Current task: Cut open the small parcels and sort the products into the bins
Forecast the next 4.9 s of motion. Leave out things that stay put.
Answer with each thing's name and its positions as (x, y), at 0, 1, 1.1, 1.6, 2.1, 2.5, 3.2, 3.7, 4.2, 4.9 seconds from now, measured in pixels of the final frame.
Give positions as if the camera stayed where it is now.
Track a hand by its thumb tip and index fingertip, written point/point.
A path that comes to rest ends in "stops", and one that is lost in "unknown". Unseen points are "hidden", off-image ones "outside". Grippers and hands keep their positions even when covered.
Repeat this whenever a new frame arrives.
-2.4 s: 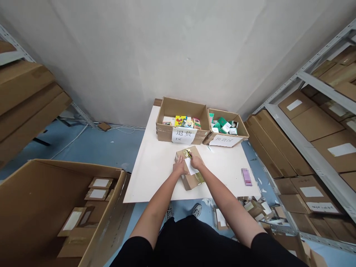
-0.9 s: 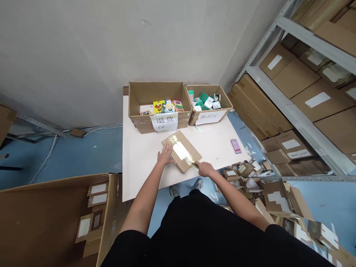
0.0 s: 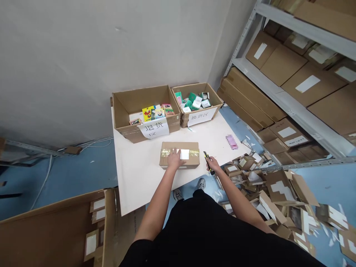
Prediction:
yellow and black utility knife: (209, 162) (206, 167) (209, 166) (201, 146) (194, 160) (194, 142) (197, 140) (201, 153) (200, 153) (205, 160)
left hand: (187, 162)/(179, 152) (187, 166)/(182, 153) (186, 164)/(181, 152) (178, 163)/(171, 158) (170, 161)/(169, 154) (174, 164)/(174, 163) (179, 166)/(174, 160) (181, 162)/(177, 154) stops
right hand: (204, 157)/(207, 160) (203, 161)/(205, 169) (207, 159)/(206, 166) (195, 148)/(201, 149) (187, 161)/(193, 161) (188, 146)/(195, 144) (192, 140)/(195, 142) (196, 148)/(201, 155) (195, 148)/(200, 155) (202, 154)/(204, 161)

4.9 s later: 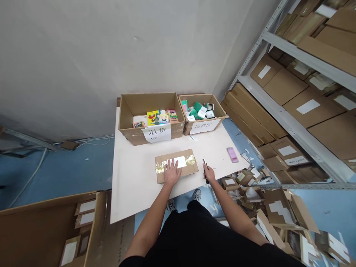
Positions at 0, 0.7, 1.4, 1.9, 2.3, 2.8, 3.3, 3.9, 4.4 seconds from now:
small taped cardboard parcel: (176, 165) (188, 165) (172, 162) (172, 162) (180, 163) (180, 162) (182, 165) stops
yellow and black utility knife: (205, 171) (202, 150) (191, 167) (188, 172) (195, 170) (192, 175) (180, 155) (178, 154) (190, 168)
left hand: (180, 168)/(177, 160) (182, 174)/(183, 166) (154, 166)/(155, 167) unknown
right hand: (203, 164)/(204, 171) (198, 149)/(200, 151) (189, 161)/(189, 165) (187, 165)/(186, 169) (192, 165)/(191, 167) (188, 167)/(188, 169) (181, 158)/(179, 151) (179, 159)/(177, 152) (192, 176)/(189, 169)

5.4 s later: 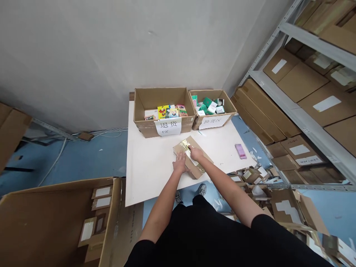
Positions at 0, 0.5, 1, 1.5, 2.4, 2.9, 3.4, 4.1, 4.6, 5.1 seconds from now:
yellow and black utility knife: (190, 149) (192, 152) (192, 151) (189, 150) (207, 168) (219, 168) (211, 152) (216, 153) (216, 154) (217, 162)
left hand: (192, 172)/(186, 153) (192, 172)/(186, 153) (191, 172)/(187, 153) (191, 173)/(187, 153) (192, 172)/(186, 153) (194, 170)/(187, 153) (200, 167)/(188, 158) (201, 161)/(191, 150) stops
right hand: (191, 152)/(189, 147) (194, 157)/(191, 150) (193, 153)/(191, 147) (191, 153)/(188, 147) (210, 175)/(205, 169) (214, 170)/(219, 164) (206, 154)/(211, 147) (213, 149)/(214, 150) (210, 148)/(213, 153) (212, 156)/(215, 161)

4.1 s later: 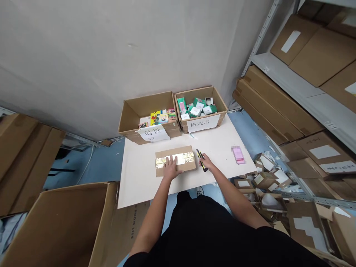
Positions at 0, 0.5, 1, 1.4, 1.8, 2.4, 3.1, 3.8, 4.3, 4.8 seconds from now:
yellow and black utility knife: (201, 160) (201, 162) (201, 171) (201, 160) (202, 165) (193, 162) (184, 159) (191, 154) (201, 152) (203, 157)
left hand: (184, 170)/(176, 157) (183, 170)/(176, 157) (183, 171)/(176, 157) (183, 171)/(176, 157) (183, 171)/(176, 157) (167, 169)/(161, 163) (165, 165)/(160, 161) (177, 161)/(172, 153) (185, 163)/(180, 156) (186, 162)/(180, 155)
right hand: (198, 156)/(200, 156) (194, 156)/(198, 160) (196, 164)/(199, 169) (195, 155)/(200, 160) (195, 160)/(200, 165) unknown

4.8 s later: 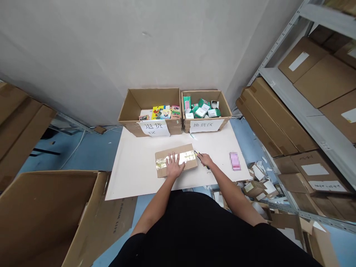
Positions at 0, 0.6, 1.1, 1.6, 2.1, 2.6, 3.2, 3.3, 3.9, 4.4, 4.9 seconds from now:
small taped cardboard parcel: (176, 160) (175, 160) (175, 159) (176, 157) (182, 160) (182, 161) (181, 160) (182, 161) (184, 161) (182, 167) (188, 160)
yellow and black utility knife: (201, 159) (208, 171) (215, 157) (215, 162) stops
left hand: (184, 162)/(178, 154) (180, 159)/(177, 152) (177, 158)/(170, 147) (176, 153)/(167, 146) (175, 150)/(172, 159) (174, 151)/(171, 162) (164, 152)/(161, 157) (164, 155)/(159, 153) (179, 165)/(176, 170) (176, 189)/(175, 171) (187, 178)/(181, 172)
right hand: (195, 154)/(200, 161) (208, 163)/(207, 170) (211, 160)/(211, 156) (189, 161)/(187, 157) (192, 160)/(193, 152) (179, 161)/(191, 149) (194, 160)/(199, 149) (196, 160)/(202, 150) (195, 165)/(191, 160) (190, 161)/(186, 158) (194, 151)/(191, 140)

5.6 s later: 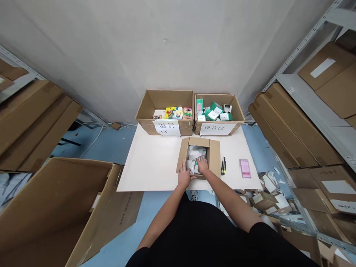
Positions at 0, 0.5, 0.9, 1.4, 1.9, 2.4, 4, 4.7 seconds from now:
small taped cardboard parcel: (198, 159) (198, 159) (198, 157) (199, 157) (198, 156) (182, 154) (154, 160) (154, 160)
green and white product box: (200, 163) (198, 160) (199, 154) (199, 149) (201, 152) (222, 144) (203, 155) (200, 152)
left hand: (197, 177)/(190, 172) (197, 177)/(191, 175) (197, 176)/(191, 174) (196, 176)/(191, 173) (194, 173)/(189, 172) (180, 171)/(174, 170) (194, 149)/(190, 143) (192, 159)/(195, 149)
right hand: (200, 169)/(196, 160) (199, 164)/(194, 158) (200, 161)/(196, 152) (195, 153)/(198, 147) (197, 158)/(194, 149) (211, 151)/(212, 139) (197, 160)/(200, 151) (196, 160)/(198, 156)

